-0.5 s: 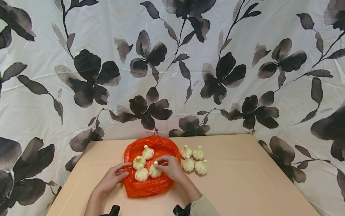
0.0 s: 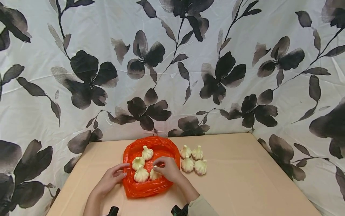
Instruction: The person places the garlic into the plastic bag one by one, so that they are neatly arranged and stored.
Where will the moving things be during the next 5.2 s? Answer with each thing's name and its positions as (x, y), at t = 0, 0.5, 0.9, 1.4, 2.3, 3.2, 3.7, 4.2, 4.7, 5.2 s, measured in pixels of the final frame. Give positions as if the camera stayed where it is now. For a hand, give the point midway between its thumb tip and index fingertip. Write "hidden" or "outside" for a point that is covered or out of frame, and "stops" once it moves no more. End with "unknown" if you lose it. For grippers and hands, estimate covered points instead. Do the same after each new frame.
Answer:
right hand: (151, 168) (157, 161) (159, 160) (165, 162) (176, 162) (185, 155) (191, 154) (195, 154) (200, 155) (203, 155)

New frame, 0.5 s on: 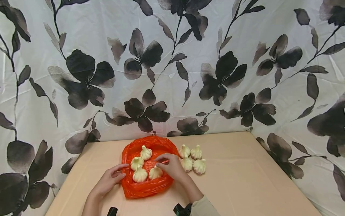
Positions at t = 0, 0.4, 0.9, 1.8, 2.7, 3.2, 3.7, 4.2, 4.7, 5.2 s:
right hand: (154, 164) (156, 163) (162, 164) (173, 165) (183, 157) (188, 157) (193, 156) (198, 157) (201, 158) (202, 160)

